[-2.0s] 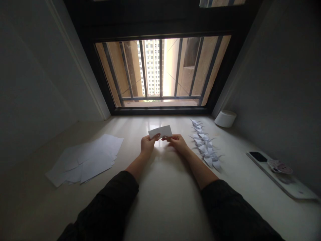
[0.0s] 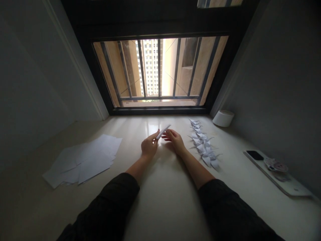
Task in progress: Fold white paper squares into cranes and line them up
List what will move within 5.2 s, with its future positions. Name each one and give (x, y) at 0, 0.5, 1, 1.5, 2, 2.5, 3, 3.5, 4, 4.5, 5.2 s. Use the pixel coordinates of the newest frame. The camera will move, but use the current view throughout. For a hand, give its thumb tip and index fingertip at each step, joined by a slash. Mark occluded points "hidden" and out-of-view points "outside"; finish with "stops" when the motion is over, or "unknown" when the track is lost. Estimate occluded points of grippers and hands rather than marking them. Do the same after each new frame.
white origami paper square: (163, 132) (164, 131) (160, 132) (159, 132) (156, 131) (163, 135) (159, 133) (162, 136) (159, 133) stops
left hand: (160, 137)/(160, 131) (167, 140)/(164, 131) (152, 131)/(155, 137) (151, 133)/(153, 134) (151, 133)/(149, 129) (153, 132)/(154, 137) (148, 130)/(151, 136) (156, 132)/(152, 128) (154, 132)/(147, 132) (153, 131)/(152, 131) (155, 134)/(153, 130)
right hand: (167, 131)/(164, 131) (166, 133)/(164, 134) (170, 130)/(169, 132) (169, 132)/(168, 128) (164, 137)/(164, 131) (171, 130)/(173, 126) (166, 134)/(169, 125) (172, 130)/(170, 127) (166, 134)/(171, 124) (163, 135)/(167, 127) (164, 135)/(168, 128)

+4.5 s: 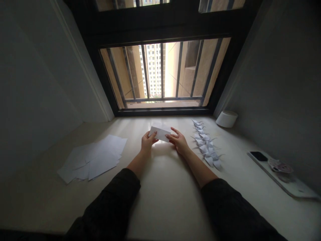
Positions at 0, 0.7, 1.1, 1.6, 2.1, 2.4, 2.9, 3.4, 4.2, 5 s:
left hand: (157, 131)/(156, 131) (158, 134)/(156, 131) (160, 136)/(153, 125) (160, 136)/(158, 132) (162, 137)/(161, 134) (161, 135)/(160, 133) (162, 136)/(162, 132) (160, 134)/(162, 134) (160, 134)/(160, 132) (161, 135)/(161, 131)
right hand: (167, 136)/(170, 128) (167, 135)/(171, 128) (166, 136)/(175, 125) (165, 137)/(169, 126) (166, 136)/(168, 129) (165, 136)/(166, 130) (163, 137)/(164, 133) (162, 138)/(161, 132) (165, 135)/(166, 132) (166, 135)/(164, 130)

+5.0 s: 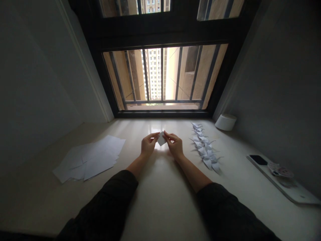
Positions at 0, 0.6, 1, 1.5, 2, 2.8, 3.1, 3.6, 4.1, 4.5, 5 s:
left hand: (159, 137)/(160, 133) (161, 139)/(160, 134) (160, 139)/(160, 135) (160, 139)/(160, 136) (158, 137)/(159, 135) (159, 138)/(160, 135) (158, 136)/(159, 134) (158, 136)/(158, 134) (164, 141)/(163, 137) (164, 142)/(164, 140) (161, 138)/(161, 138)
right hand: (165, 136)/(163, 131) (166, 137)/(163, 132) (166, 136)/(163, 132) (166, 137)/(163, 133) (161, 140)/(163, 139) (162, 139)/(162, 140) (163, 138)/(162, 139) (165, 136)/(163, 140) (170, 133)/(168, 136) (169, 133)/(167, 136) (161, 140)/(164, 141)

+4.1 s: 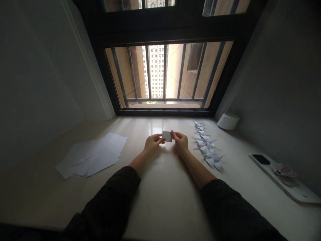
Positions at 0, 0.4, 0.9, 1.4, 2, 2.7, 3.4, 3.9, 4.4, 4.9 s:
white origami paper square: (167, 136) (167, 136) (163, 133) (163, 133) (163, 132) (162, 132) (162, 132) (160, 131) (161, 135) (160, 136)
left hand: (166, 139)/(165, 135) (166, 140)/(165, 138) (163, 136)/(163, 136) (162, 135)/(162, 135) (164, 138)/(164, 136) (160, 133)/(162, 137) (156, 130)/(160, 135) (161, 134)/(162, 134) (162, 135)/(162, 138) (160, 134)/(159, 130)
right hand: (172, 131)/(170, 134) (171, 131)/(169, 134) (163, 138)/(166, 139) (164, 136)/(166, 140) (168, 134)/(167, 137) (162, 138)/(164, 140) (161, 139)/(163, 141) (163, 137)/(166, 137) (165, 137)/(164, 133) (162, 141)/(162, 135)

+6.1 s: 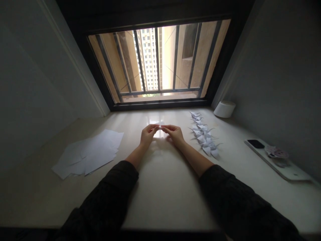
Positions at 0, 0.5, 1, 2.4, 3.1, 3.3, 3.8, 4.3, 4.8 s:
left hand: (159, 127)/(159, 126) (159, 128)/(158, 128) (158, 127)/(157, 127) (158, 128)/(152, 127) (160, 129)/(160, 131) (160, 129)/(160, 131) (159, 129)/(160, 130) (157, 127)/(158, 130) (158, 128)/(157, 132)
right hand: (163, 128)/(161, 127) (162, 127)/(162, 127) (162, 128)/(162, 127) (162, 129)/(163, 125) (163, 128)/(165, 126) (161, 129)/(166, 125) (162, 129)/(168, 127) (163, 128)/(169, 129) (161, 130)/(166, 126)

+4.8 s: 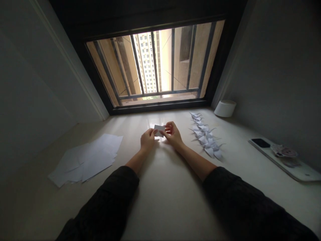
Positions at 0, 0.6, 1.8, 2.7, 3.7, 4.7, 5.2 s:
left hand: (158, 130)/(157, 134) (157, 129)/(155, 125) stops
right hand: (161, 132)/(166, 128) (160, 132)/(160, 125) (163, 132)/(158, 126) (161, 132)/(159, 126) (163, 128)/(162, 129) stops

